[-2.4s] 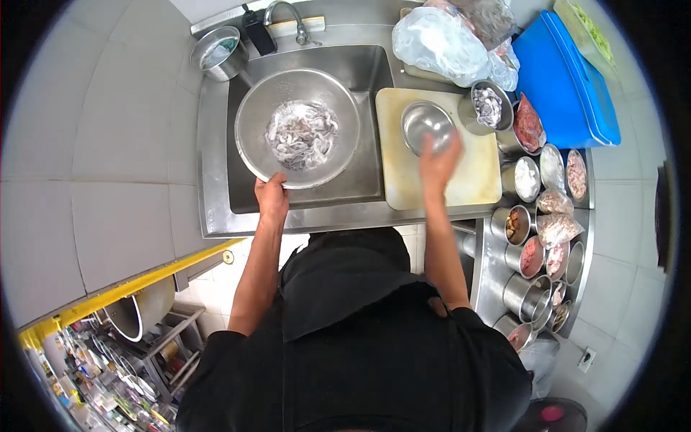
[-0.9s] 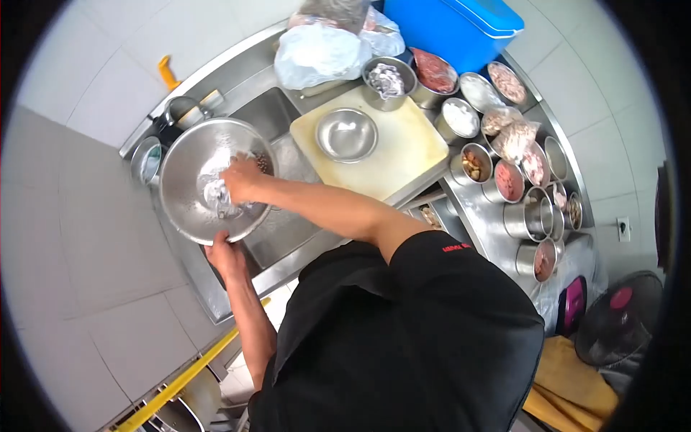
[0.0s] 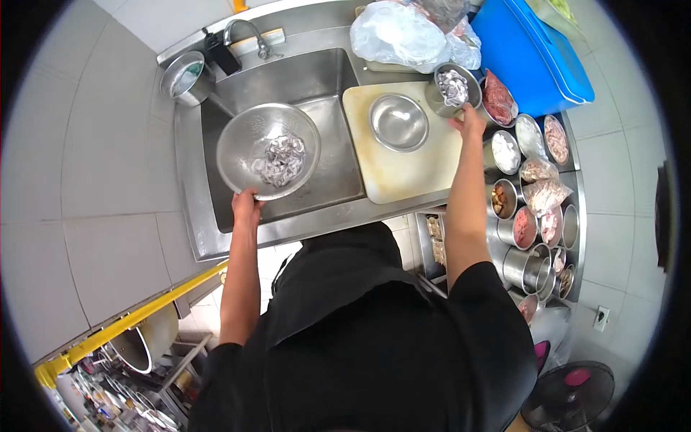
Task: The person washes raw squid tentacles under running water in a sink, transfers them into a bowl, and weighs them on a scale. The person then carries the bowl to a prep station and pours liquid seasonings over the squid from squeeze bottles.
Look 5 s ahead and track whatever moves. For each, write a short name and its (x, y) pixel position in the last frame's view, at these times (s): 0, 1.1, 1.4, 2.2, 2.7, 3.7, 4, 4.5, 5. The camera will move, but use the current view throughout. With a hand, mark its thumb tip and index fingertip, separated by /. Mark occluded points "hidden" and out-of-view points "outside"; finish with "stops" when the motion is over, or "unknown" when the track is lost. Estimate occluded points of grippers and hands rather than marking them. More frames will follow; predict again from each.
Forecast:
deep steel pot of squid: (452, 91) (279, 89) (247, 95) (239, 92) (232, 88) (240, 104) (234, 96) (249, 71) (440, 97)
curved chrome faucet: (249, 31) (249, 31) (249, 31) (242, 33) (242, 33) (243, 32) (241, 31) (235, 26) (235, 26)
left hand: (254, 187)/(250, 180) (245, 60)/(253, 67) (230, 102)/(237, 99) (227, 102)/(237, 100) (223, 98)/(230, 93) (227, 114)/(231, 108) (221, 109)/(230, 102) (233, 83)/(245, 78) (281, 118)/(270, 116)
right hand: (462, 101)/(460, 109) (297, 92)/(297, 95) (267, 70)/(277, 77) (253, 60)/(249, 48) (239, 69)/(229, 63) (269, 55)/(258, 43) (273, 57)/(259, 43) (268, 47)/(282, 64) (462, 114)/(460, 119)

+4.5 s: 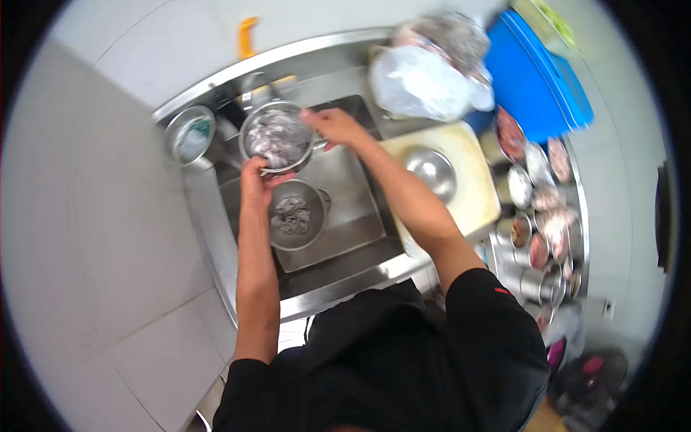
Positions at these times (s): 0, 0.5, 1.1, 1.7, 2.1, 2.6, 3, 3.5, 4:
large steel colander: (294, 214) (294, 214) (288, 215) (281, 188) (270, 199) (269, 202) (271, 198) (278, 200) (294, 210)
deep steel pot of squid: (276, 137) (470, 154) (488, 175) stops
pile of raw squid tentacles: (292, 214) (292, 214) (289, 215) (279, 186) (285, 212) (277, 217) (287, 208) (291, 209) (299, 214)
left hand: (265, 158)/(274, 148) (314, 185)/(298, 180) (289, 239)/(289, 242) (275, 232)/(261, 220) (265, 258)/(247, 251) (290, 260)/(275, 247) (288, 258)/(283, 250) (290, 263)/(286, 252) (298, 268)/(298, 263)
right hand: (302, 114)/(313, 128) (491, 171)/(489, 176) (496, 216)/(486, 221) (384, 225)/(384, 218) (331, 203)/(324, 201) (306, 234)/(306, 198) (298, 207)/(280, 190) (302, 231)/(277, 200) (313, 224)/(281, 202)

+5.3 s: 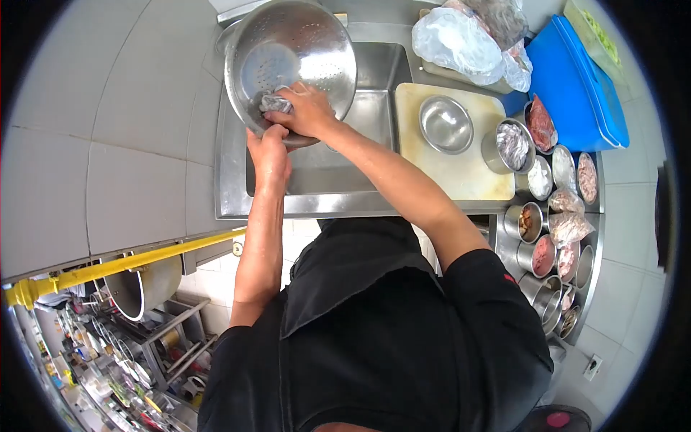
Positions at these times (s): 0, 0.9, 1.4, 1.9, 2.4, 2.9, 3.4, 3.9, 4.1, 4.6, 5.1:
large steel colander: (292, 71) (305, 77) (316, 79) (317, 76) (318, 76) (277, 89) (286, 84) (311, 88) (322, 90) (336, 89) (340, 91)
pile of raw squid tentacles: (278, 105) (275, 105) (282, 104) (282, 102) (282, 102) (288, 112) (295, 104) (274, 114) (284, 112) (293, 113) (297, 116)
left hand: (283, 127)/(270, 107) (286, 132)/(269, 106) (289, 133)/(259, 96) (290, 132)/(260, 94) (289, 128)/(262, 92) (270, 142)/(273, 141) (279, 140)/(278, 130) (289, 146)/(273, 117) (289, 147)/(261, 107) (298, 153)/(273, 100) (301, 153)/(277, 101)
right hand: (271, 115)/(281, 91) (279, 112)/(286, 94) (275, 109)/(287, 93) (277, 106)/(289, 88) (282, 104)/(293, 86) (297, 120)/(279, 97) (287, 117)/(287, 87) (275, 121)/(285, 104) (277, 113)/(287, 98) (280, 110)/(291, 94) (282, 112)/(295, 93)

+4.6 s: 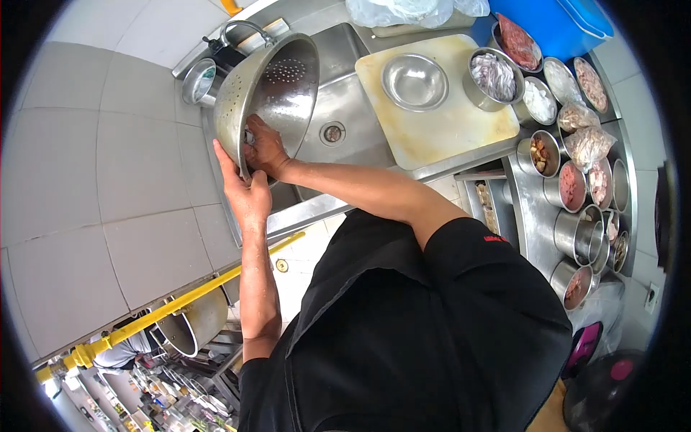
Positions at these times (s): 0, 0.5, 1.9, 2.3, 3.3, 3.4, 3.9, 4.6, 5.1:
large steel colander: (267, 103) (272, 106) (363, 35) (461, 0) hidden hidden hidden hidden hidden
small steel bowl: (415, 82) (415, 82) (415, 82) (415, 82) (415, 82) (415, 82) (415, 82) (414, 92) (335, 77)
pile of raw squid tentacles: (249, 137) (254, 138) (282, 110) (400, 75) (419, 87) (419, 87) (419, 87) (398, 93) (318, 76)
left hand: (257, 174)/(218, 138) (259, 173)/(221, 138) (286, 144)/(252, 104) (354, 69)/(330, 20) unknown
right hand: (233, 142)/(240, 122) (236, 142)/(243, 120) (268, 110)/(279, 92) (396, 79)/(402, 63) (503, 148)/(504, 141) (501, 157)/(504, 150) (458, 129)/(463, 123) (390, 86)/(405, 79) (320, 77)/(327, 70)

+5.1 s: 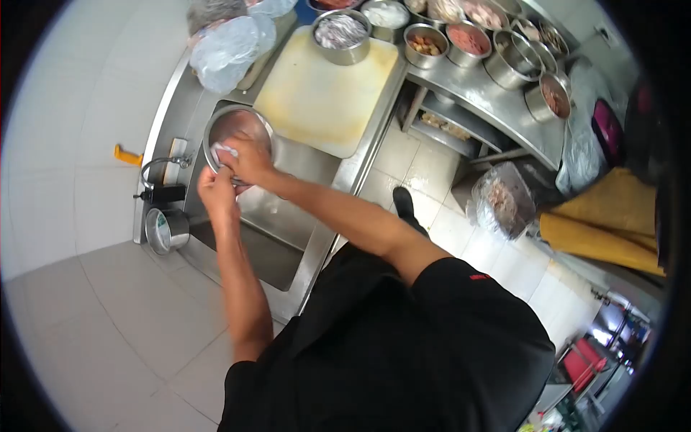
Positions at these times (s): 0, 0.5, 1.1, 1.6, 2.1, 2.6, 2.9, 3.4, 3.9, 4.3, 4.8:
small steel bowl: (239, 141) (281, 131) (301, 119) (319, 82) (338, 110) (432, 111) (559, 237) (558, 382) (558, 421) (542, 429) (541, 428)
pile of raw squid tentacles: (227, 151) (287, 134) (305, 120) (323, 86) (341, 114) (430, 114) (550, 229) (558, 380) (558, 420) (541, 428) (541, 427)
left hand: (230, 167)/(231, 171) (270, 156)/(270, 144) (286, 143)/(289, 132) (304, 103)/(307, 93) (324, 129)/(326, 121) (413, 131)/(415, 120) (545, 239)/(550, 228) (564, 372)/(564, 371) (562, 414)/(561, 416) (549, 424)/(548, 423) (554, 421)/(552, 419)
right hand: (227, 150)/(228, 142) (275, 119)/(279, 113) (275, 65)/(274, 61) outside outside (475, 57)/(467, 40) (557, 237)/(563, 222) (564, 387)/(568, 386) (526, 422)/(524, 422) (529, 415)/(528, 415) (548, 419)/(546, 419)

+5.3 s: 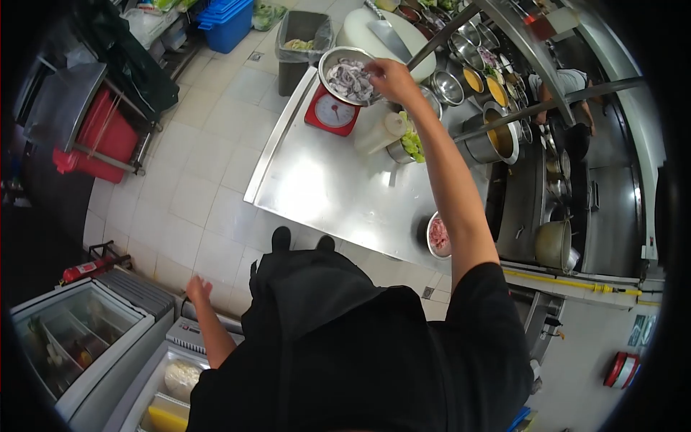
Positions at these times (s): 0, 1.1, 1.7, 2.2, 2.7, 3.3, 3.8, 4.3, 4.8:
raw squid tentacle piece: hidden hidden hidden (364, 60) (393, 37) (317, 97) (324, 116) (311, 113) (324, 90)
raw squid tentacle piece: hidden hidden hidden hidden hidden hidden hidden (368, 62) (337, 53)
left hand: (196, 270)/(196, 271) (230, 273)/(229, 273) (235, 284)/(234, 282) (232, 278)/(231, 277) (234, 273)/(234, 273) (292, 88)/(315, 89) (315, 97)/(326, 98) (305, 95)/(316, 96) (317, 71)/(330, 74)
right hand: (368, 79)/(367, 66) (357, 60)/(361, 50) (365, 74)/(362, 68) (369, 65)/(365, 56) (404, 25)/(398, 16) (334, 91)/(323, 78) (358, 70)/(356, 66) (379, 55)/(378, 54) (379, 74)/(379, 70)

